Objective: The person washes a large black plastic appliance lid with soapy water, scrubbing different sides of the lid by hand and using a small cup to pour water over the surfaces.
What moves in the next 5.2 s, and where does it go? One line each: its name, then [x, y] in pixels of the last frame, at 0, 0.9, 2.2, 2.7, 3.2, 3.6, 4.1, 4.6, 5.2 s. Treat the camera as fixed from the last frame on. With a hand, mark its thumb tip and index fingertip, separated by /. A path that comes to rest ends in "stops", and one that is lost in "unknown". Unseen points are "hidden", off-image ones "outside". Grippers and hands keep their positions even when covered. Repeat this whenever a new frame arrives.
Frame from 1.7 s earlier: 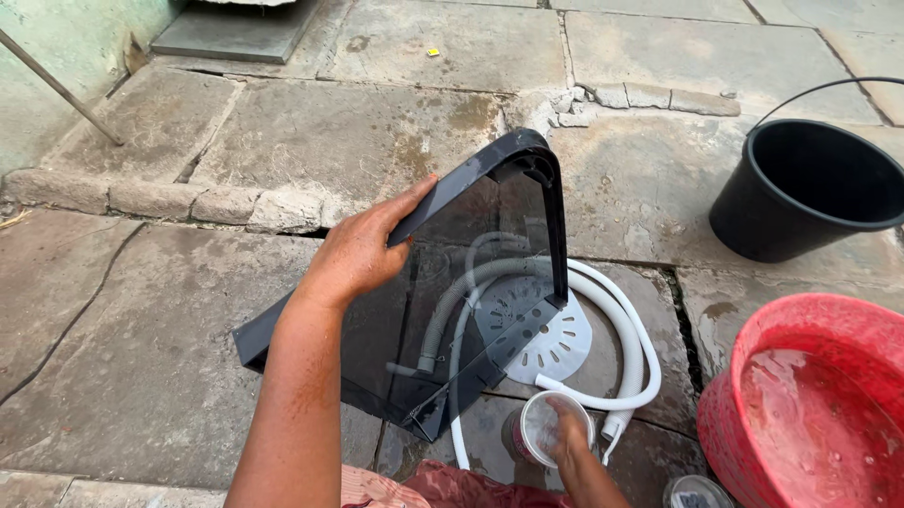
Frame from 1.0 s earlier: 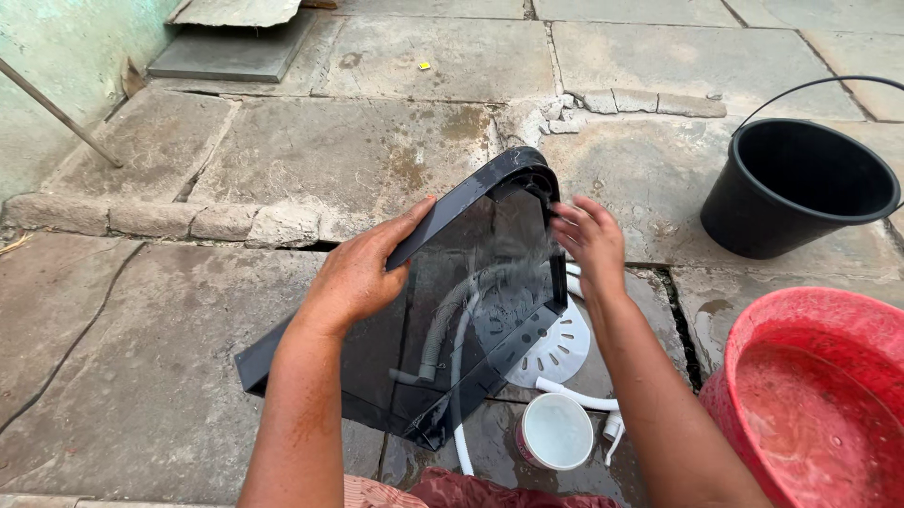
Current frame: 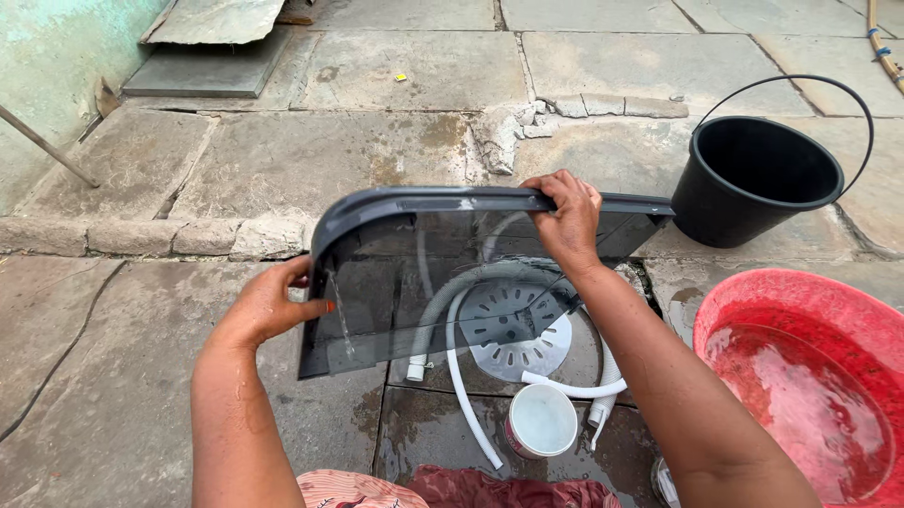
black tinted plastic appliance lid: [459, 268] [460, 294] [451, 290] [457, 297] [466, 293] [463, 295] [479, 288] [470, 293] [477, 283]
left hand: [327, 314]/[327, 271] [378, 285]/[366, 239] [370, 287]/[362, 243] [375, 289]/[368, 249] [348, 295]/[346, 260] [347, 301]/[335, 257] [382, 257]/[372, 252] [352, 248]/[348, 261] [499, 256]/[478, 223]
right hand: [525, 203]/[525, 191] [541, 392]/[542, 388] [591, 236]/[581, 198] [474, 241]/[444, 210] [607, 307]/[603, 301] [547, 394]/[541, 397] [383, 211]/[381, 225] [597, 225]/[594, 231] [589, 354]/[575, 356]

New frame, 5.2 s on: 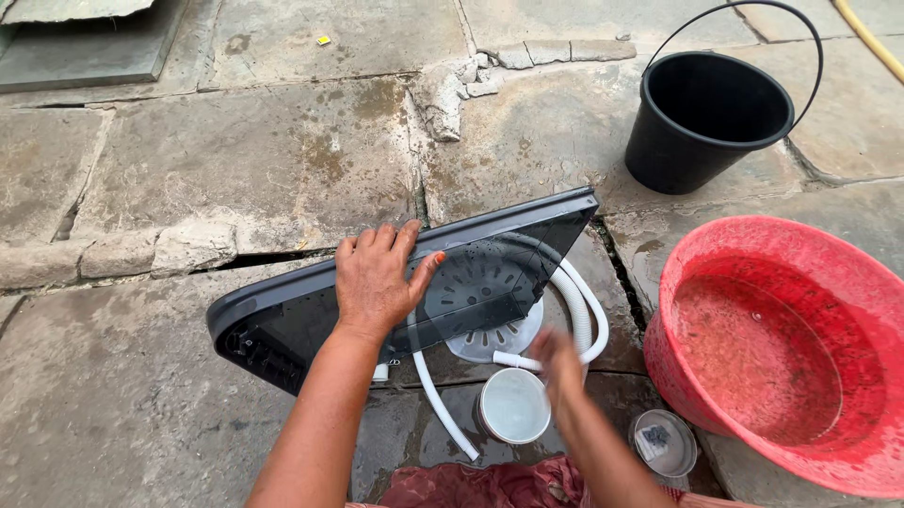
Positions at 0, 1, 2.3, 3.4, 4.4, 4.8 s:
black tinted plastic appliance lid: [421, 292] [410, 290] [406, 282] [408, 274] [418, 276] [422, 275]
left hand: [442, 258]/[414, 221] [431, 248]/[402, 223] [418, 243]/[404, 216] [351, 262]/[331, 238] [361, 273]/[339, 239] [337, 283]/[340, 241]
right hand: [556, 332]/[542, 336] [520, 388]/[515, 384] [436, 310]/[429, 311] [394, 303]/[382, 293] [477, 243]/[472, 252] [555, 302]/[553, 284]

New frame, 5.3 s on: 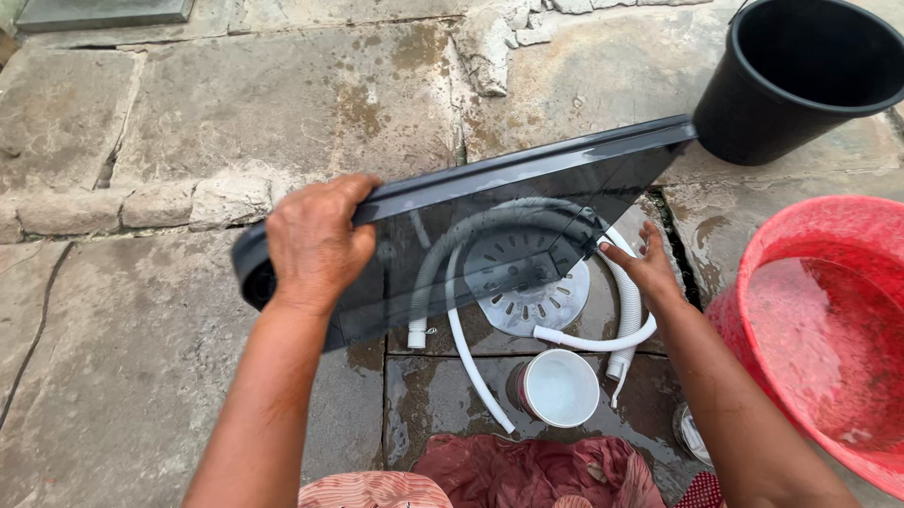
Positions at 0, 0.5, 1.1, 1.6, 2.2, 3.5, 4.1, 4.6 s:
black tinted plastic appliance lid: [466, 237] [505, 196] [554, 137] [610, 133] [567, 118] [463, 209] [502, 219] [470, 198]
left hand: [355, 217]/[375, 186] [295, 232]/[286, 208] [327, 236]/[311, 223] [379, 313]/[361, 272] [341, 229]/[334, 229] [294, 153]/[304, 131] [370, 147]/[379, 130] [347, 126]/[356, 109]
right hand: [605, 251]/[648, 225] [670, 97]/[666, 84] outside outside [881, 44]/outside [608, 268]/[606, 268] [634, 295]/[633, 294] [600, 271]/[585, 256]

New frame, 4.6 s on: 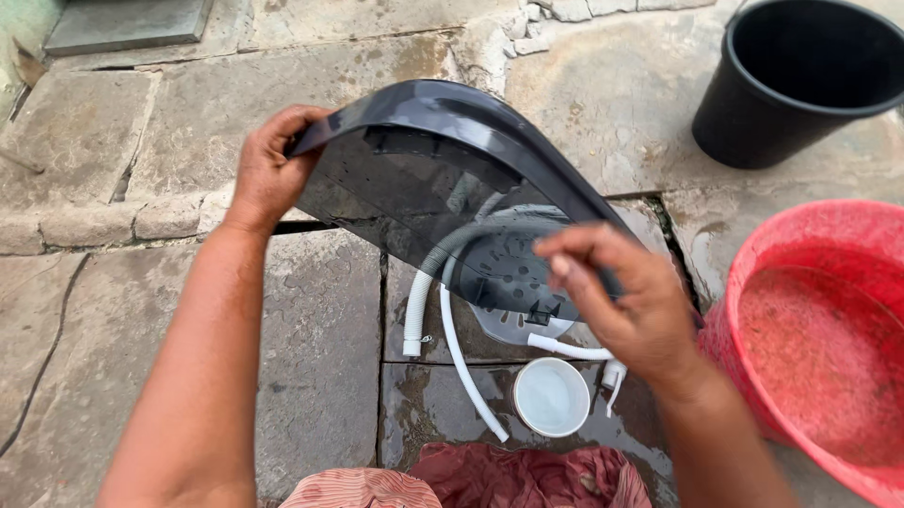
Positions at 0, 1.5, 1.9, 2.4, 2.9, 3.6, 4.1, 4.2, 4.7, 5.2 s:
black tinted plastic appliance lid: [452, 205] [418, 194] [425, 189] [420, 191] [426, 179] [416, 175] [410, 173] [411, 171] [416, 158] [466, 183]
left hand: [332, 139]/[339, 123] [341, 208]/[289, 159] [334, 196]/[282, 157] [348, 165]/[299, 145] [398, 169]/[352, 111] [314, 205]/[274, 152] [325, 202]/[306, 157] [334, 200]/[301, 151] [322, 205]/[278, 170] [352, 111]/[363, 60]
right hand: [566, 272]/[553, 259] [347, 124]/[319, 61] [342, 125]/[319, 59] [348, 120]/[323, 55] [370, 101]/[347, 32] [372, 106]/[350, 41] [373, 104]/[348, 38] [375, 104]/[353, 38] [394, 94]/[375, 25] [471, 53]/[455, 34]

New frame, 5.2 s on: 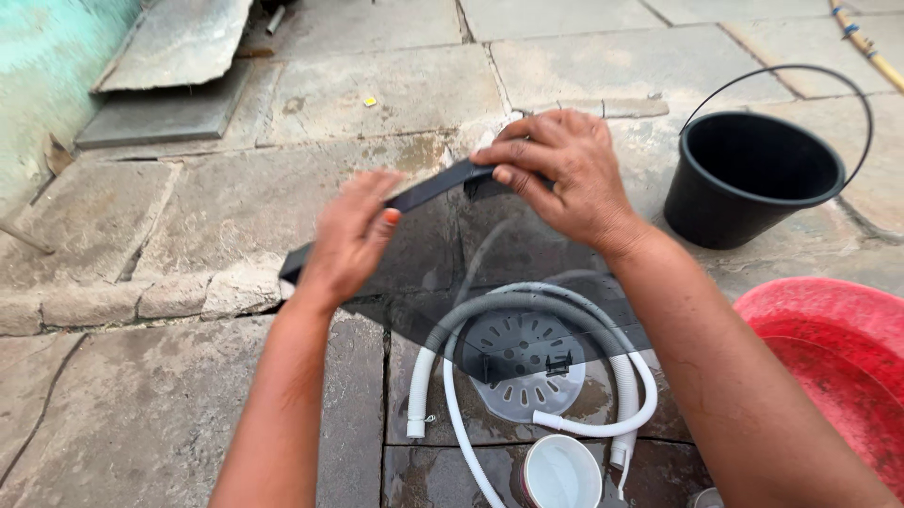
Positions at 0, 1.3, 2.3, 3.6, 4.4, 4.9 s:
black tinted plastic appliance lid: [487, 268] [475, 282] [444, 287] [439, 289] [450, 303] [454, 292]
left hand: [395, 213]/[400, 174] [371, 283]/[367, 248] [313, 302]/[315, 270] [313, 303]/[312, 270] [326, 312]/[327, 274] [333, 302]/[331, 260]
right hand: [491, 174]/[478, 161] [547, 440]/[544, 444] [562, 446]/[560, 443] [558, 442]/[557, 443] [565, 377]/[555, 377] [540, 433]/[536, 438]

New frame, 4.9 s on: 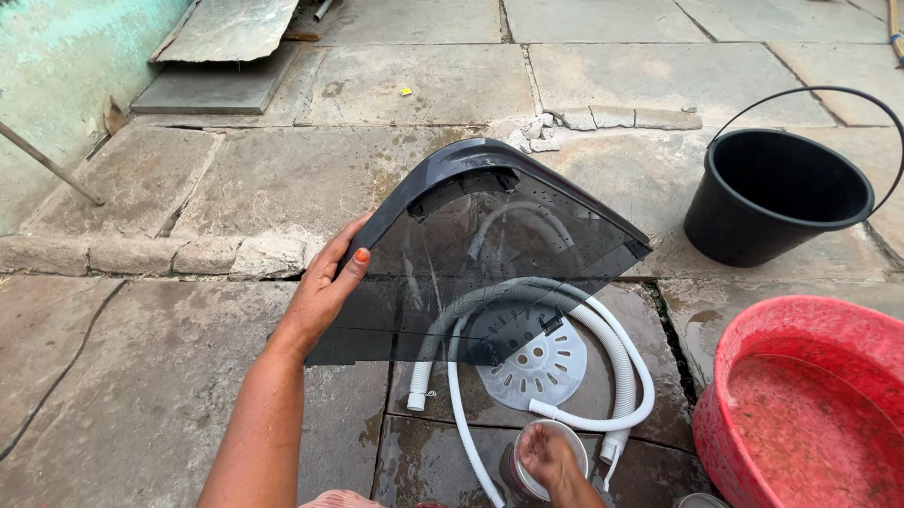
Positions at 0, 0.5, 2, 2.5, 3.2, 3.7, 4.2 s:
black tinted plastic appliance lid: [473, 257] [473, 278] [534, 380] [561, 386] [462, 371] [507, 304] [555, 267]
left hand: [366, 250]/[367, 216] [411, 254]/[399, 214] [411, 381]/[400, 323] [419, 339]/[445, 299] [362, 260]/[382, 255] [417, 255]/[401, 220] [462, 244]/[445, 196]
right hand: [539, 414]/[535, 417] [397, 174]/[391, 194] [620, 373]/[660, 290] [718, 353]/[701, 321] [639, 316]/[632, 294] [691, 347]/[714, 338] [548, 447]/[540, 446]

